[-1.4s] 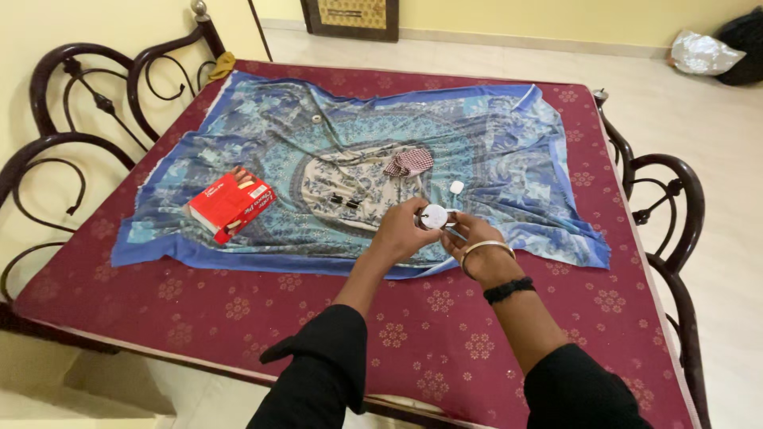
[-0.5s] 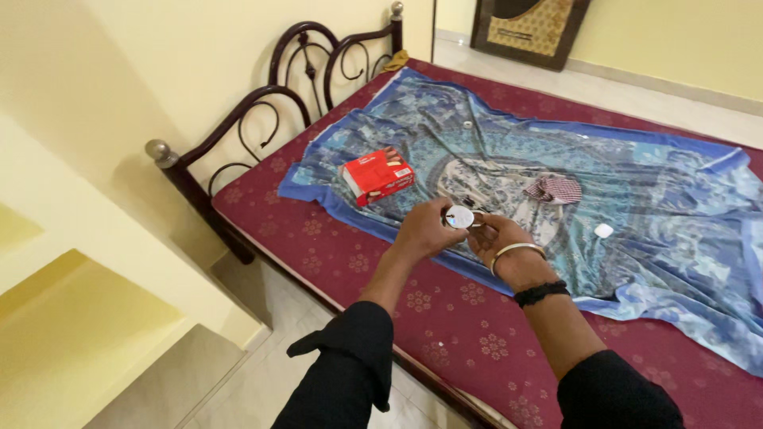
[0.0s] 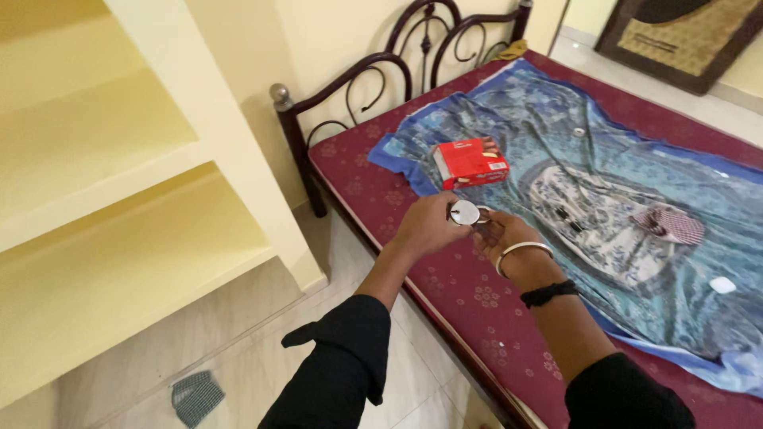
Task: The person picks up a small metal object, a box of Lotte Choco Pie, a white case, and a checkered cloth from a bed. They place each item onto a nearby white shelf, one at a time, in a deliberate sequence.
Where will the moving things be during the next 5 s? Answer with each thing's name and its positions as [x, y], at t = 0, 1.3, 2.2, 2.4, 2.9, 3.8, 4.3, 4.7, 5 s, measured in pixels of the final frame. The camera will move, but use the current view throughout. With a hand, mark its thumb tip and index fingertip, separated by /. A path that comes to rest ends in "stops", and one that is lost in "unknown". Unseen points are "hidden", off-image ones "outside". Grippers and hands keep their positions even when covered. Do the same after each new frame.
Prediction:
round metal padlock: [465, 213] [239, 212] [180, 209] [173, 197] [171, 173] [185, 162] [185, 152] [184, 151] [179, 145]
left hand: [469, 229]/[460, 209] [250, 223]/[230, 211] [194, 220]/[171, 208] [187, 208]/[169, 199] [189, 180]/[171, 185] [198, 179]/[185, 176] [198, 170]/[191, 168] [198, 170]/[192, 169] [189, 167]/[186, 167]
right hand: [491, 209]/[480, 209] [266, 198]/[263, 204] [211, 198]/[209, 204] [200, 185]/[200, 190] [200, 163]/[199, 164] [204, 179]/[207, 159] [209, 179]/[196, 162] [206, 191]/[198, 163] [196, 186]/[190, 159]

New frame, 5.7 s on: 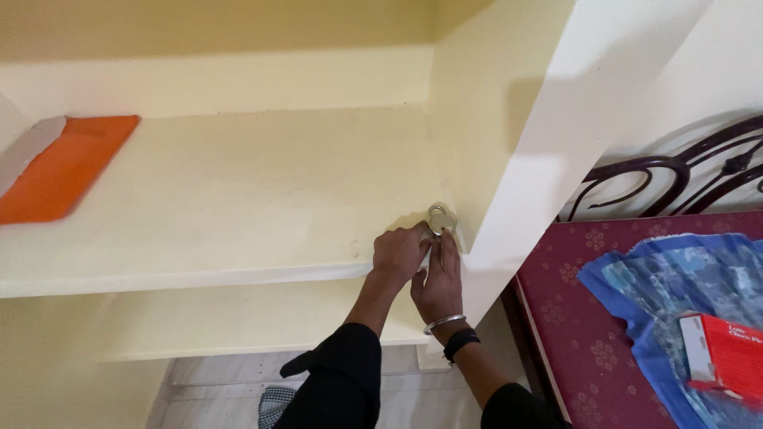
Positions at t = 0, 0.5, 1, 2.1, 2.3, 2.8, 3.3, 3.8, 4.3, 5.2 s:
left hand: [428, 241]/[422, 234] [428, 244]/[419, 235] [444, 270]/[431, 269] outside/[737, 344] outside outside outside outside outside [725, 395]/[732, 366]
right hand: [425, 271]/[436, 238] [436, 280]/[445, 247] [463, 299]/[460, 263] outside outside outside outside outside outside [725, 407]/[750, 428]

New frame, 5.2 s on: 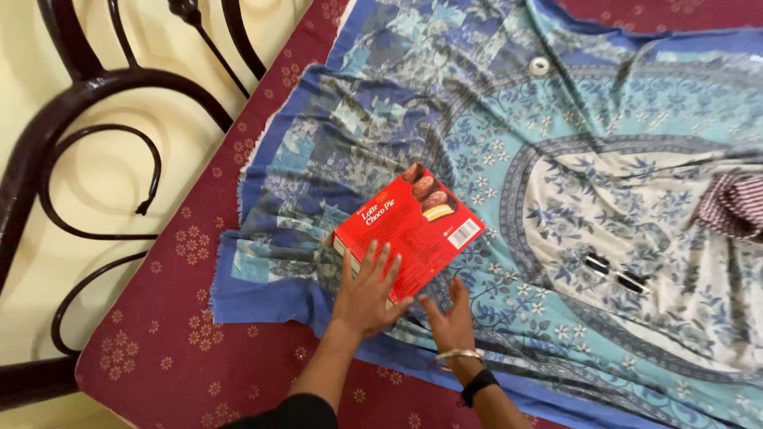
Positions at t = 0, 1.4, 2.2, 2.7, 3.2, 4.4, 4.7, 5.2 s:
red Lotte Choco Pie box: [408, 235] [444, 300] [496, 398] outside outside outside outside outside
left hand: [411, 299]/[394, 253] [404, 290]/[392, 283] [448, 380]/[431, 366] outside outside outside outside outside
right hand: [425, 297]/[455, 276] [481, 324]/[467, 326] [536, 392]/[525, 403] outside outside outside outside outside

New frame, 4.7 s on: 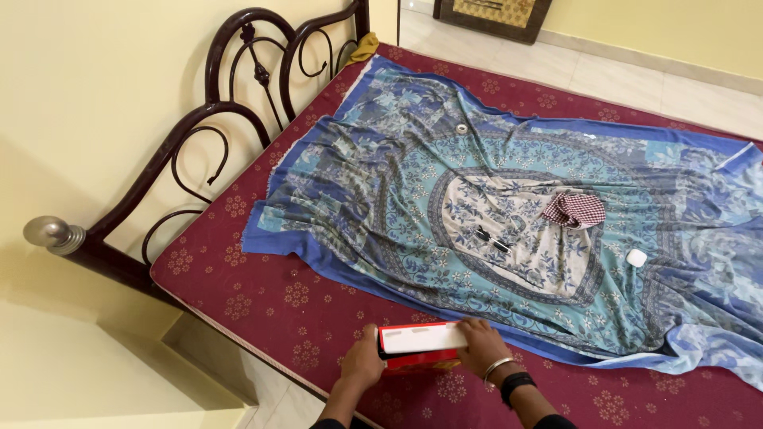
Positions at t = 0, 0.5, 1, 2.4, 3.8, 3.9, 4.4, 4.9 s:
red Lotte Choco Pie box: [421, 346] [427, 349] [427, 349] [419, 353] [381, 264] [374, 268] [345, 261] [306, 278]
left hand: [385, 355]/[375, 328] [397, 347]/[387, 324] [398, 317]/[389, 322] [397, 331]/[384, 331] [307, 271]/[310, 272] [298, 270]/[312, 265] [260, 283]/[285, 276] [213, 309]/[247, 301]
right hand: [460, 343]/[453, 320] [462, 321]/[470, 321] [461, 339]/[460, 305] [455, 368]/[445, 325] [440, 287]/[445, 284] [434, 284]/[436, 282] [411, 280]/[417, 268] [384, 302]/[392, 272]

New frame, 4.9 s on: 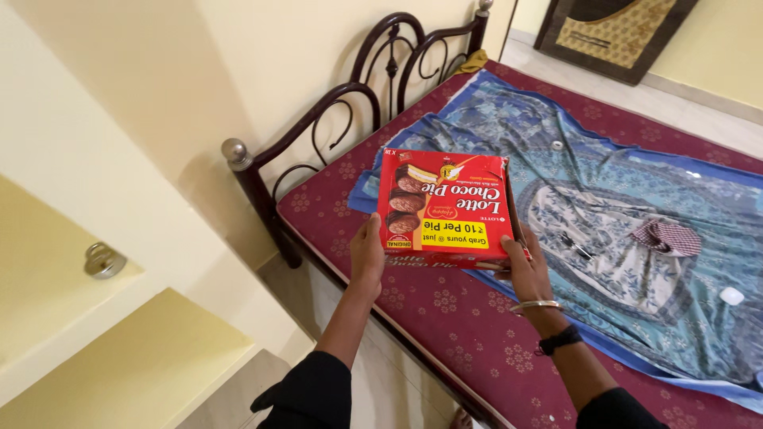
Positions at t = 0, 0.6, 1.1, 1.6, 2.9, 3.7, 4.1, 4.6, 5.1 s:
red Lotte Choco Pie box: [445, 209] [387, 227] [373, 214] [395, 230] [381, 259] [381, 275] [354, 261] [310, 260] [234, 300]
left hand: [374, 214]/[390, 219] [305, 240]/[321, 242] [385, 260]/[365, 250] [325, 253]/[344, 254] [295, 282]/[321, 265] [281, 269]/[288, 277] [265, 274]/[273, 271] [230, 297]/[228, 296] [136, 352]/[146, 352]
right hand: [507, 238]/[511, 223] [448, 269]/[454, 242] [394, 295]/[418, 260] [470, 276]/[473, 232] [414, 319]/[410, 291] [473, 268]/[443, 269] [440, 261]/[419, 246] [401, 249]/[380, 240] [327, 265]/[304, 259]

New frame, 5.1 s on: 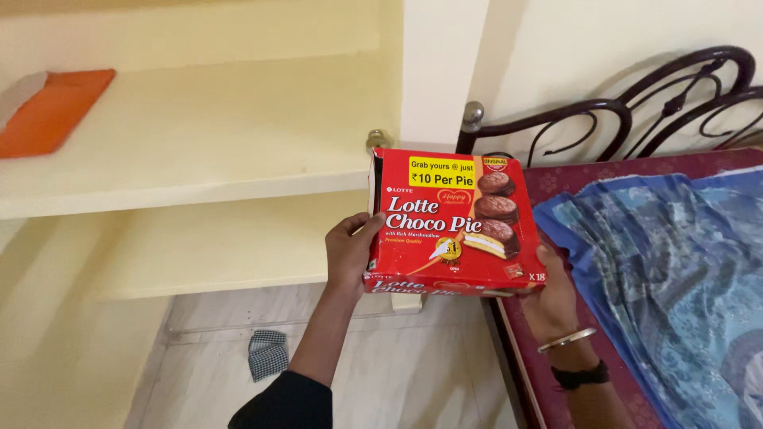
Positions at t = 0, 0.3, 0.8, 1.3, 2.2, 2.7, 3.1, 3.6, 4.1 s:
red Lotte Choco Pie box: [453, 222] [403, 213] [341, 208] [332, 201] [317, 173] [313, 167] [313, 152] [316, 143] [311, 141]
left hand: [380, 213]/[377, 217] [330, 205]/[328, 212] [267, 212]/[276, 216] [264, 207]/[271, 207] [254, 179]/[262, 183] [254, 171]/[263, 180] [263, 155]/[268, 171] [268, 144]/[270, 154] [262, 163]/[257, 157]
right hand: [544, 245]/[521, 228] [491, 231]/[468, 217] [420, 220]/[404, 205] [411, 208]/[397, 200] [391, 176]/[385, 174] [374, 181]/[375, 168] [366, 165]/[373, 150] [370, 157]/[376, 150] [348, 178]/[370, 151]

